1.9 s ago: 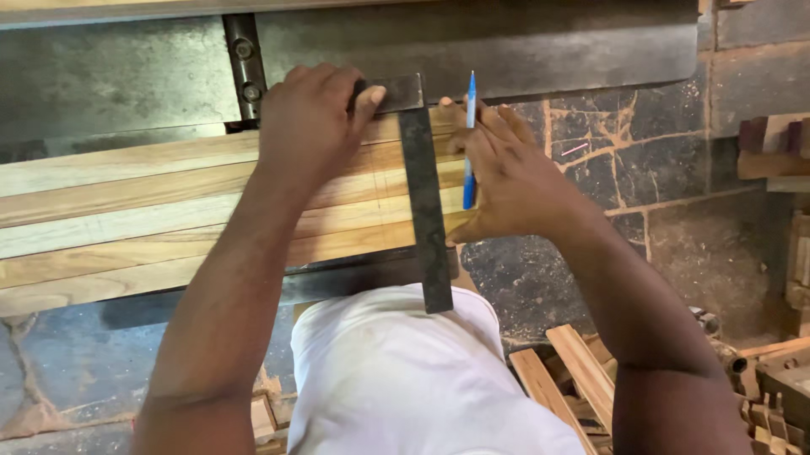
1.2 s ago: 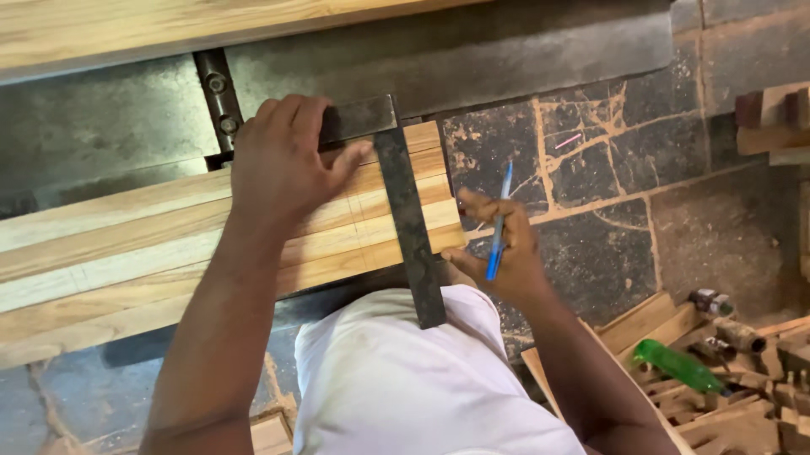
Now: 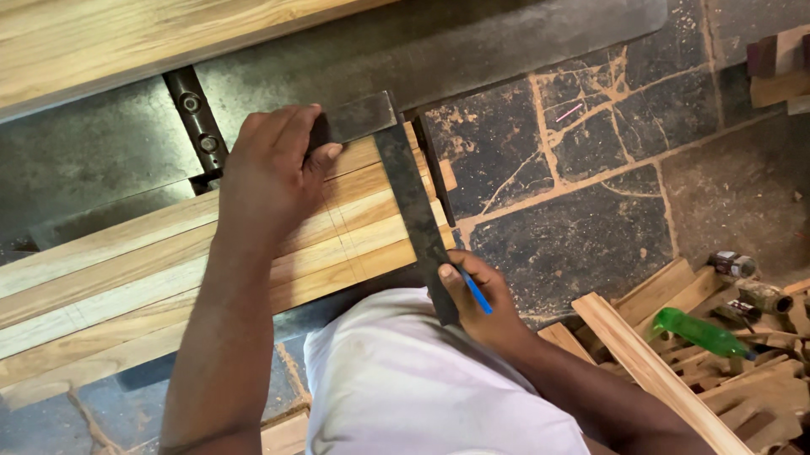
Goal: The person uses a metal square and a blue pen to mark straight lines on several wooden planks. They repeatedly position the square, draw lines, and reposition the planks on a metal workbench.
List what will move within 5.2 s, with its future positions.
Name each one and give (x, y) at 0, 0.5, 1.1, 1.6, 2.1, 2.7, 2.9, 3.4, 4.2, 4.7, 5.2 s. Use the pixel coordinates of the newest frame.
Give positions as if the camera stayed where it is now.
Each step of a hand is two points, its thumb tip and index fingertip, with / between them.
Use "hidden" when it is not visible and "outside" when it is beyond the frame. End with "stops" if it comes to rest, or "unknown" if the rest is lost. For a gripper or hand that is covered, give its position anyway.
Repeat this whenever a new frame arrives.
metal try square: (405, 190) (407, 188) (408, 189) (407, 193) (405, 193) (407, 191) (408, 192) (408, 196) (410, 195) (391, 201) outside
blue pen: (473, 288) (472, 290) (529, 258) (455, 163) (475, 223) (484, 271) (492, 293) (447, 141) (505, 300) (488, 312) (303, 302)
stack of wooden planks: (196, 269) (198, 270) (197, 269) (189, 273) (194, 274) (202, 273) (202, 276) (201, 281) (198, 278) (178, 318) (178, 318)
left hand: (343, 147)/(315, 107) (346, 148)/(316, 107) (345, 149)/(317, 110) (341, 155)/(315, 113) (341, 152)/(314, 112) (342, 152)/(313, 112) (342, 152)/(314, 113) (339, 160)/(315, 119) (341, 154)/(316, 116) (304, 185)/(261, 138) outside
right hand: (444, 268)/(431, 275) (446, 271)/(430, 274) (505, 226)/(482, 233) (437, 160)/(427, 132) (465, 224)/(444, 201) (474, 274)/(457, 243) (478, 293)/(463, 264) (431, 157)/(442, 174) (482, 300)/(481, 301) (447, 325)/(478, 317) (278, 354)/(281, 308)

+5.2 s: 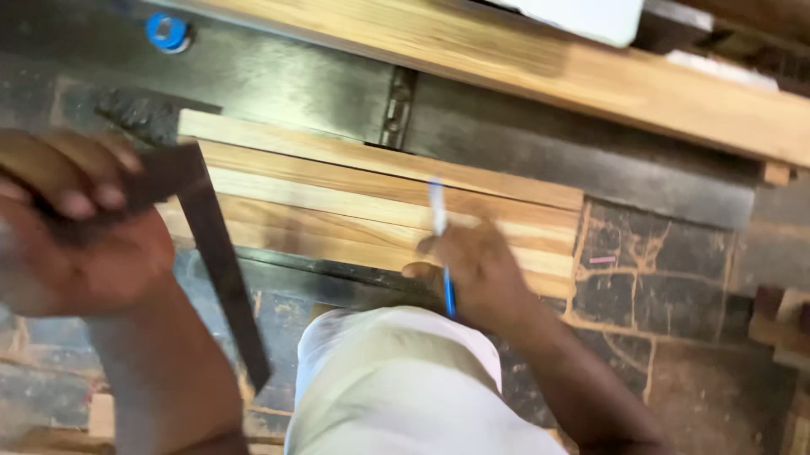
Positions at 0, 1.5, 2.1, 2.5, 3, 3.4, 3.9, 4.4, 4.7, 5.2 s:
metal try square: (209, 227) (319, 170) (345, 165) (346, 165) (349, 162) stops
blue pen: (443, 249) (441, 167) (458, 177) (467, 174) (469, 167) (469, 165) (471, 164) (469, 165) (469, 165) (440, 119)
stack of wooden planks: (373, 209) (362, 215) (358, 195) (358, 187) (359, 182) (360, 179) (360, 177) (358, 179) (358, 180) (364, 181)
left hand: (38, 208)/(32, 186) (435, 116)/(404, 124) (438, 141)/(414, 111) (431, 132)/(410, 106) (424, 120)/(407, 103) (427, 116)/(408, 98) (425, 112)/(407, 98) (420, 108)/(411, 102) (417, 110)/(408, 103) (429, 117)/(411, 105)
right hand: (399, 279)/(418, 245) (406, 280)/(430, 204) (425, 265)/(445, 199) (437, 258)/(454, 191) (439, 256)/(459, 190) (441, 253)/(458, 185) (441, 255)/(460, 182) (440, 256)/(457, 183) (439, 257)/(458, 182) (408, 158)/(412, 94)

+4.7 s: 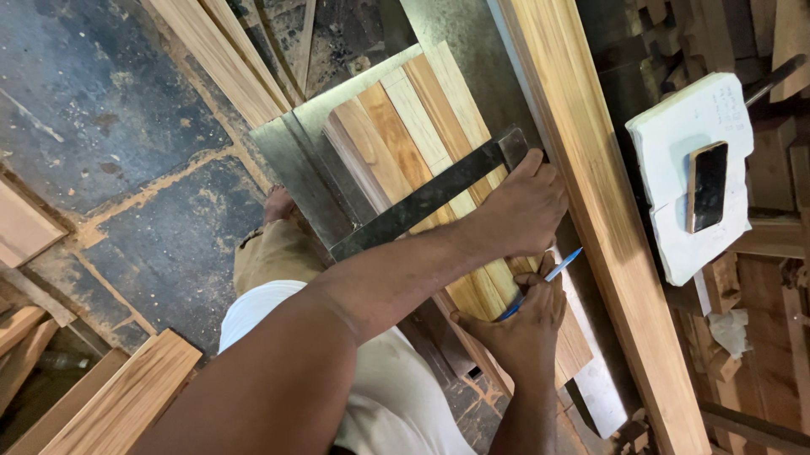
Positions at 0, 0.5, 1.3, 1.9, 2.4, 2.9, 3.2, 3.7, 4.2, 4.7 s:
metal try square: (448, 185) (448, 187) (417, 219) (428, 204) (428, 200) (429, 201) (429, 201) (429, 191) (434, 189) (396, 220)
blue pen: (542, 283) (615, 279) (447, 166) (472, 145) (492, 138) (519, 123) (498, 138) (572, 149) (601, 184) (426, 169)
stack of wooden planks: (456, 214) (455, 216) (446, 230) (442, 224) (437, 224) (435, 229) (436, 229) (436, 226) (443, 226) (446, 226)
left hand: (548, 219)/(538, 203) (548, 231)/(536, 205) (551, 233)/(549, 222) (553, 230)/(551, 223) (551, 231)/(551, 227) (537, 231)/(529, 219) (554, 226)/(561, 208) (552, 216)/(570, 184) (541, 218)/(555, 209) (548, 216)/(541, 194)
right hand: (456, 317)/(518, 282) (562, 272)/(598, 237) (425, 180)/(423, 186) (443, 163)/(445, 171) (463, 149)/(466, 155) (493, 130)/(498, 142) (469, 141)/(487, 143) (535, 144)/(537, 154) (564, 176)/(567, 180) (403, 185)/(403, 189)

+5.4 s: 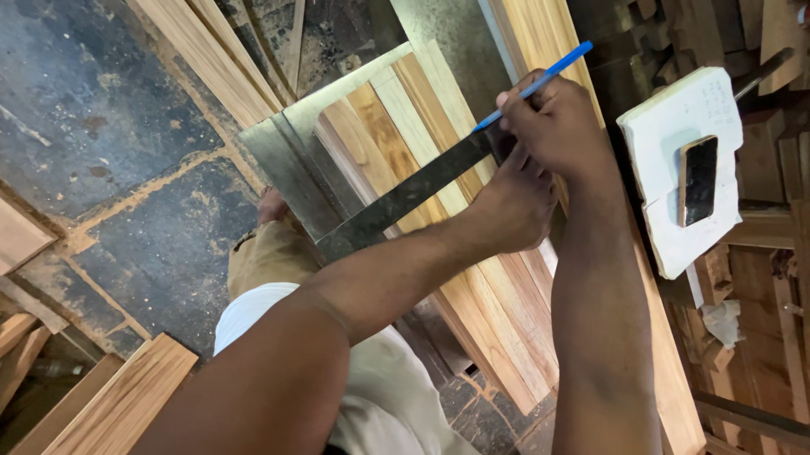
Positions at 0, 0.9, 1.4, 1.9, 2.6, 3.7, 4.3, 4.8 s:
metal try square: (437, 174) (441, 171) (447, 167) (410, 128) (421, 134) (405, 140) (407, 150) (413, 140)
blue pen: (532, 88) (531, 264) (537, 286) (539, 291) (544, 304) (591, 216) (472, 67) (316, 182)
stack of wooden planks: (444, 212) (450, 207) (457, 203) (457, 228) (465, 234) (456, 238) (460, 248) (463, 239)
left hand: (547, 214)/(541, 191) (546, 230)/(532, 210) (550, 209)/(545, 192) (520, 180)/(515, 149) (530, 169)/(521, 155) (516, 192)/(513, 157) (522, 180)/(527, 155) (516, 192)/(507, 169)
right hand: (504, 98)/(511, 109) (471, 245)/(502, 213) (464, 314)/(534, 269) (467, 323)/(540, 268) (477, 330)/(544, 284) (573, 205)/(537, 183) (440, 82)/(447, 85) (300, 189)/(317, 178)

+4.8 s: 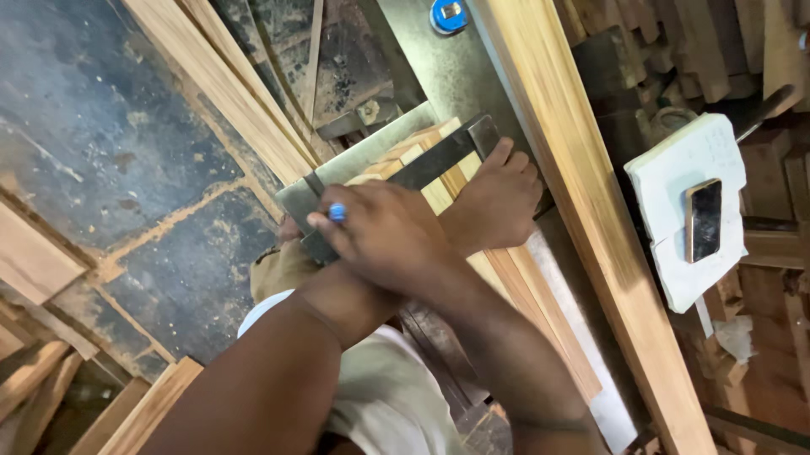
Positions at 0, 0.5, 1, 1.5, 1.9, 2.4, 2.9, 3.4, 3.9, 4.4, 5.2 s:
metal try square: (428, 167) (715, 338) (631, 380) (651, 331) (639, 331) (639, 331) (639, 331) (639, 331) (639, 331) (639, 331) (597, 296)
blue pen: (337, 212) (540, 381) (569, 412) (601, 342) (562, 366) hidden hidden hidden hidden (565, 357) (577, 317)
stack of wooden planks: (475, 263) (494, 256) (494, 256) (494, 256) (494, 256) (527, 273) (490, 245) (515, 227) (534, 228) (577, 241) (569, 265)
left hand: (528, 219)/(519, 196) (740, 381)/(733, 352) (494, 274)/(499, 234) (463, 311)/(460, 297) (338, 96)/(315, 83) (477, 65)/(446, 120) (464, 54)/(446, 96) (427, 24)/(425, 58) (438, 25)/(435, 50) (526, 48)/(492, 27) (508, 330)/(536, 298)
right hand: (322, 219)/(337, 207) (524, 358)/(547, 351) (560, 394)/(566, 400) (599, 337)/(617, 348) (568, 359)/(523, 349) (592, 326)/(553, 330) (546, 324)/(525, 321) (548, 355)/(536, 344) (543, 360)/(560, 349) (562, 358)/(567, 346) (578, 310)/(587, 316)

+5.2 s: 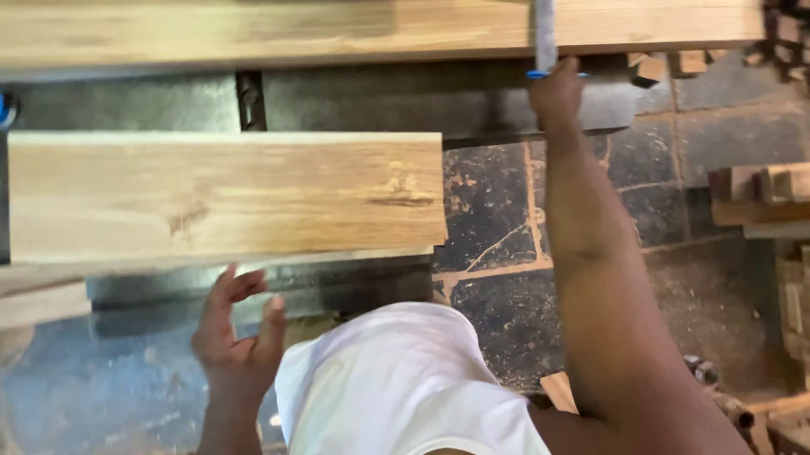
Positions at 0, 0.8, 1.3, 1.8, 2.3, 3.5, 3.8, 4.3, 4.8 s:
metal try square: (544, 28) (404, 237) (420, 173) (440, 164) (439, 163) (438, 149) stops
blue pen: (552, 75) (545, 177) (527, 186) (524, 189) (525, 191) (483, 144) (479, 139) (496, 260) hidden
stack of wooden planks: (228, 202) (228, 202) (317, 173) (322, 168) (319, 165) (312, 170) stops
left hand: (277, 297)/(232, 265) (387, 331)/(381, 251) (394, 253)/(413, 222) (414, 239)/(433, 206) (417, 239)/(434, 206) (420, 238)/(434, 205) (419, 238)/(432, 204) stops
right hand: (541, 70)/(560, 59) (504, 188)/(540, 156) (508, 169)/(515, 151) (504, 172)/(514, 152) (506, 171)/(515, 154) (474, 136)/(470, 115) (467, 132)/(461, 115) (472, 257)/(465, 239) (476, 51)/(476, 64)

